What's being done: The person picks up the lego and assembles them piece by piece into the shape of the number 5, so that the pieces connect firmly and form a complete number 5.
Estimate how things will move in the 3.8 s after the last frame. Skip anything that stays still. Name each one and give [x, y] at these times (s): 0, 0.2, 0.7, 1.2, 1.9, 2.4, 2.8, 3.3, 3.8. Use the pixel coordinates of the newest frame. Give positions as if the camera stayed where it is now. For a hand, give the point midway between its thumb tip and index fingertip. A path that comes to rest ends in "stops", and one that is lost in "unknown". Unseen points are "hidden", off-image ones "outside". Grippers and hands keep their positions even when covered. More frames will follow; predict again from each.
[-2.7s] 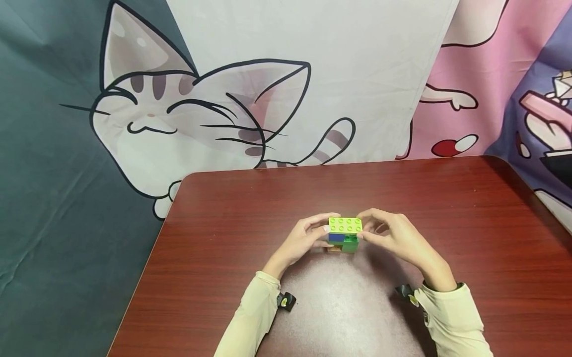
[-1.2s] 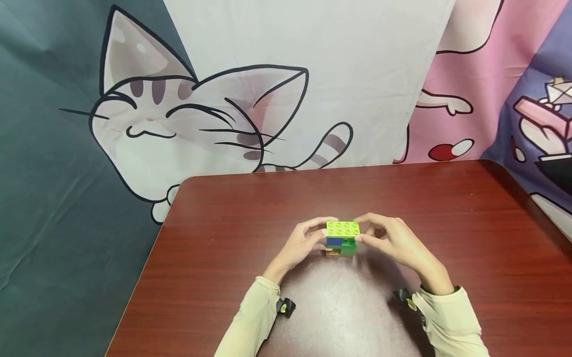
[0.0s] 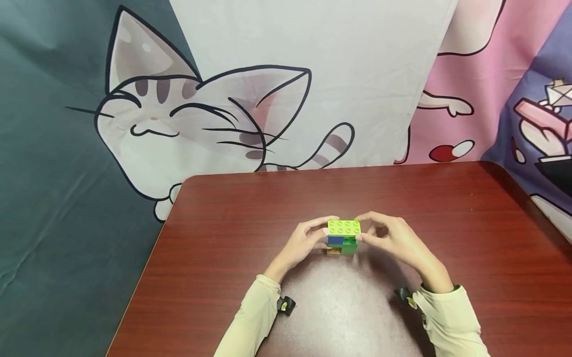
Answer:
multicolored lego number 5 assembly: [343, 237] [343, 237] [342, 237] [342, 237] [341, 229] [341, 227] [341, 226] [339, 238] [339, 248]
left hand: [334, 226] [333, 225] [308, 222] [323, 238] [329, 230] [330, 228] [329, 227] [327, 239] [327, 247]
right hand: [356, 231] [356, 231] [373, 226] [358, 249] [354, 236] [352, 229] [349, 227] [347, 238] [348, 247]

